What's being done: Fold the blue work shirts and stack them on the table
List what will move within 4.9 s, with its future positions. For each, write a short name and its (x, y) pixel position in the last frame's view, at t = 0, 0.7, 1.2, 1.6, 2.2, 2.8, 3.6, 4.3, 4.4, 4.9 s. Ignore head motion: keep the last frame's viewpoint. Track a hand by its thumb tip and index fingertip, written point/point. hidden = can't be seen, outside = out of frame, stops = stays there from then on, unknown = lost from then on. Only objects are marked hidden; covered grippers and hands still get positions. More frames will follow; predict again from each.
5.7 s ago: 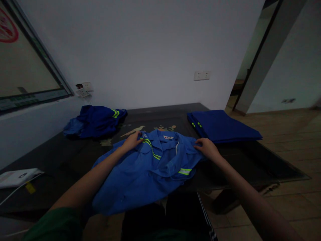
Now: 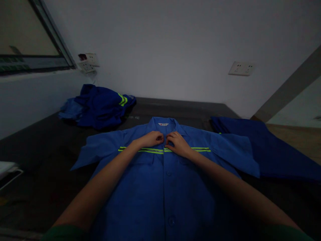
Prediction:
light blue work shirt with yellow stripes: (168, 193) (166, 184) (166, 186) (165, 188) (166, 185) (165, 185) (165, 185) (165, 172) (165, 172) (165, 169)
left hand: (161, 141)/(162, 142) (144, 127)/(145, 123) (176, 149)/(177, 138) unknown
right hand: (165, 145)/(166, 144) (176, 125)/(174, 124) (173, 124)/(174, 123) (175, 121)/(175, 119) (175, 123)/(174, 119) (173, 124)/(174, 120) (189, 126)/(190, 127) (189, 118)/(189, 118) (188, 118)/(188, 117) unknown

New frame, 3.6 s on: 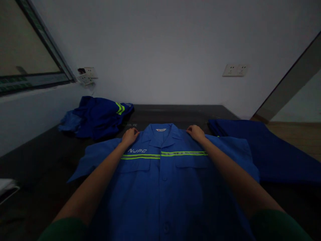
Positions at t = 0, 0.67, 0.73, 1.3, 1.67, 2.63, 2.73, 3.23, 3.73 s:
light blue work shirt with yellow stripes: (165, 195) (164, 181) (165, 180) (165, 177) (164, 173) (164, 173) (164, 173) (164, 174) (163, 177)
left hand: (139, 133)/(137, 133) (142, 122)/(142, 122) (142, 122)/(142, 122) (118, 129)/(119, 129) (103, 132)/(106, 131) (112, 131)/(111, 131) (112, 125)/(112, 125) (106, 126)/(109, 123) unknown
right hand: (187, 131)/(187, 132) (186, 123)/(186, 122) (186, 122)/(186, 122) unknown

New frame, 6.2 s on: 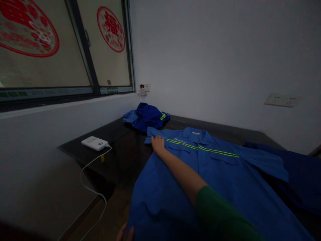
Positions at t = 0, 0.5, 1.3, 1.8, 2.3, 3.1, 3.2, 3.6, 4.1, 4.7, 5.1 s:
light blue work shirt with yellow stripes: (203, 182) (203, 184) (220, 192) (217, 190) (217, 195) (220, 196) (222, 197) (220, 196) (221, 196) (228, 202) (226, 202)
right hand: (154, 140)/(153, 137) (170, 130)/(169, 131) (193, 143)/(191, 142) (204, 147)/(203, 141) (200, 147)/(198, 144) (207, 228)/(212, 240) outside outside outside outside outside

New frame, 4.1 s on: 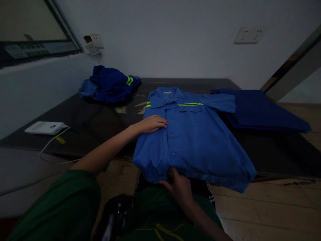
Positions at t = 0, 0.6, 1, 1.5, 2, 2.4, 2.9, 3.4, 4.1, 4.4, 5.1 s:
light blue work shirt with yellow stripes: (184, 137) (184, 139) (184, 139) (183, 139) (185, 137) (182, 136) (177, 133) (179, 133) stops
left hand: (159, 126)/(167, 129) (158, 119)/(158, 122) (160, 127)/(161, 131) (165, 132)/(166, 133) (167, 131)/(172, 123) (164, 117)/(168, 112) (147, 91)/(151, 88) (156, 94)/(156, 95) (158, 98)/(156, 95) (160, 99)/(158, 95) (160, 111)/(165, 109)
right hand: (162, 180)/(166, 172) (159, 184)/(157, 193) (154, 180)/(158, 182) (162, 179)/(163, 178) (174, 175)/(173, 185) (169, 105)/(165, 103) (165, 98)/(164, 100) (173, 103)/(175, 93) (169, 110)/(165, 105) (167, 113)/(166, 114) (167, 110)/(166, 111)

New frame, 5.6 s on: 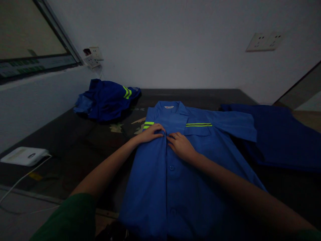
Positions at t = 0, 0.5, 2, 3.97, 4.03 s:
light blue work shirt with yellow stripes: (186, 170) (186, 170) (191, 180) (188, 171) (189, 172)
left hand: (163, 135)/(166, 134) (164, 135)/(162, 135) (165, 140)/(166, 130) (219, 137)/(221, 129) (233, 141)/(240, 131)
right hand: (169, 144)/(166, 138) (168, 132)/(165, 131) (175, 235)/(163, 233) outside outside

